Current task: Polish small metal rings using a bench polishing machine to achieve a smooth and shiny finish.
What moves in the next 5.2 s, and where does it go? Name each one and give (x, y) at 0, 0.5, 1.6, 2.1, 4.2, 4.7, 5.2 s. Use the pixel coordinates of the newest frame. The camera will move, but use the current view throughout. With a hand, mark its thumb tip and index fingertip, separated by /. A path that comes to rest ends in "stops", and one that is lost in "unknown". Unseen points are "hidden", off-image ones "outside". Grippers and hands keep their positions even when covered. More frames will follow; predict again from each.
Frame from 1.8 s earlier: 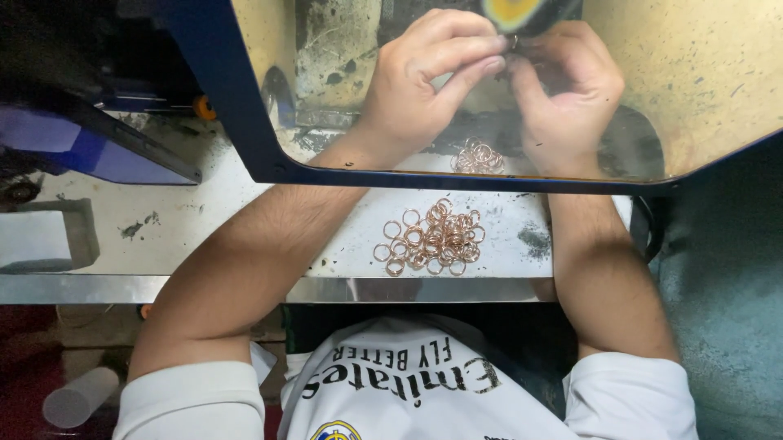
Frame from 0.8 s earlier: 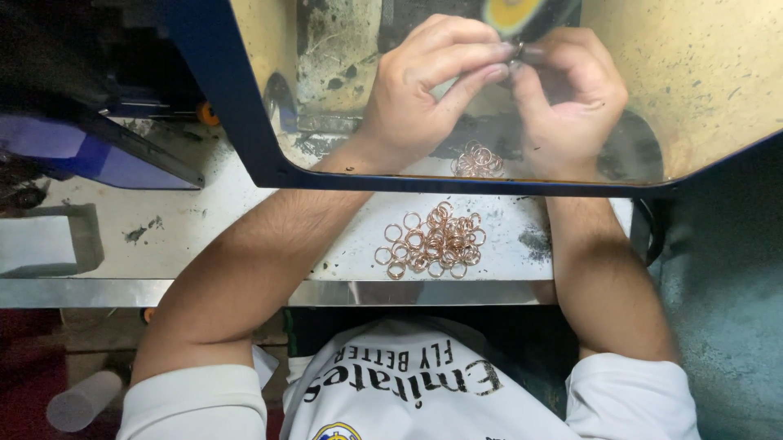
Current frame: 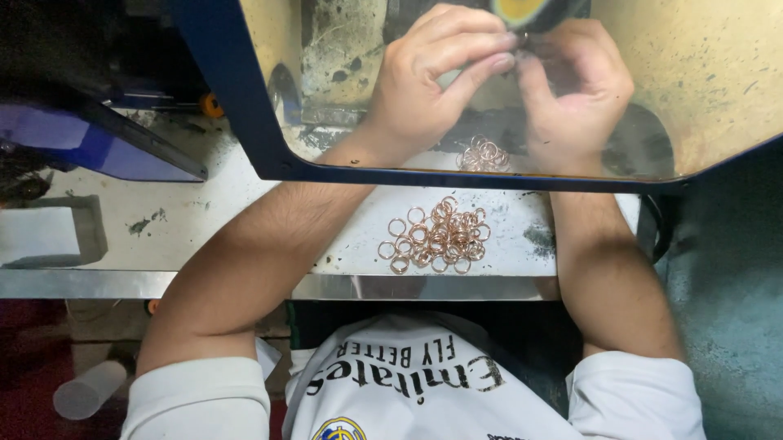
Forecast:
right hand: (520, 46)/(529, 40) (523, 48)/(530, 43) (529, 53)/(534, 49) (528, 56)/(536, 55) (512, 150)/(461, 137) (423, 209)/(416, 208) (512, 82)/(514, 70)

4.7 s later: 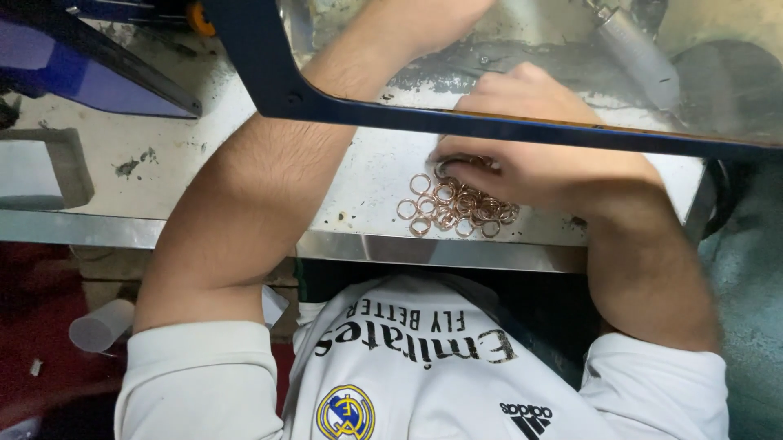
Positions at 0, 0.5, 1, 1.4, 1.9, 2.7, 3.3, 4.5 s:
rose-gold metal ring: hidden (583, 2) outside outside outside outside outside outside
right hand: (455, 161)/(447, 159) outside outside outside outside outside outside outside

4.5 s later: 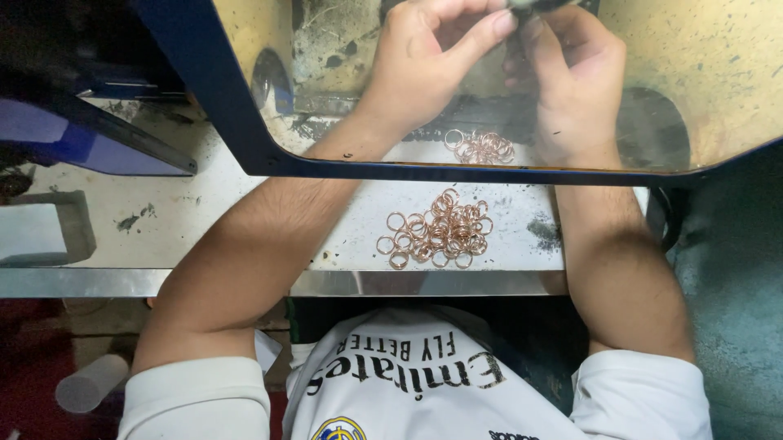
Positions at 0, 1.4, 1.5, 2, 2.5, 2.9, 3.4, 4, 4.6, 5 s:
rose-gold metal ring: (519, 13) (514, 14) (511, 10) (511, 10) (506, 4) (510, 7) (515, 13) (523, 43) (525, 22) (515, 18)
left hand: (509, 18)/(511, 22) (509, 19)/(512, 31) (508, 22)/(512, 22) (498, 15)/(499, 15) (498, 13)/(499, 9) (503, 13)/(505, 10) (509, 15)/(507, 21) (517, 53)/(510, 47) (514, 34)/(510, 30) (500, 20)/(503, 20)
right hand: (527, 19)/(520, 36) (527, 13)/(524, 35) (527, 14)/(523, 34) (515, 15)/(504, 3) (512, 15)/(503, 16) (517, 18)/(509, 25) (519, 18)/(518, 37) (526, 51)/(534, 46) (530, 34)/(523, 32) (515, 27)/(510, 24)

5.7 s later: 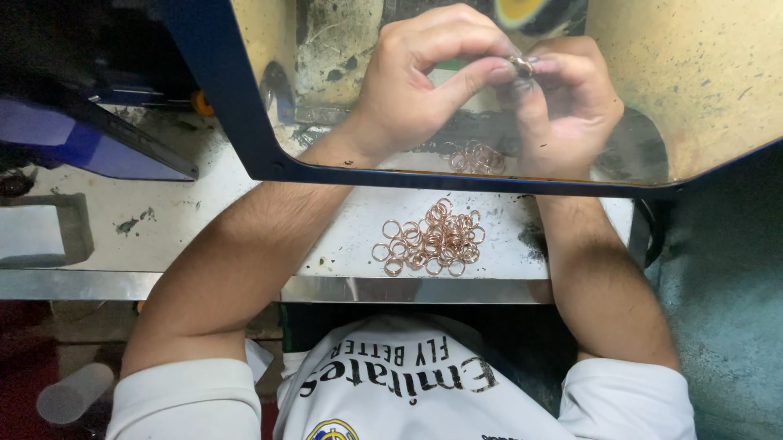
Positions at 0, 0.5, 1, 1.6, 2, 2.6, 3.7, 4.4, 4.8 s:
rose-gold metal ring: (521, 66) (516, 46) (513, 44) (512, 48) (519, 44) (523, 43) (521, 41) (525, 41) (519, 34)
left hand: (512, 64)/(509, 64) (505, 63)/(507, 48) (502, 54)/(509, 40) stops
right hand: (513, 74)/(530, 67) (512, 56)/(522, 48) (505, 58)/(515, 46) (512, 51)/(519, 45) (511, 52)/(519, 44) (513, 56)/(523, 44) (516, 50)/(523, 37) (519, 48)/(526, 38) (513, 45)/(524, 39)

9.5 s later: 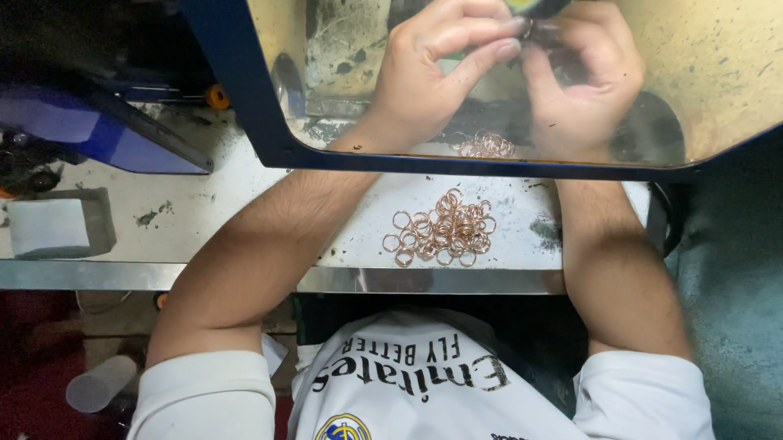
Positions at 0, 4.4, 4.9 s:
rose-gold metal ring: (529, 28) hidden outside
right hand: (522, 38)/(535, 33) (529, 50)/(544, 15) (526, 49)/(538, 18)

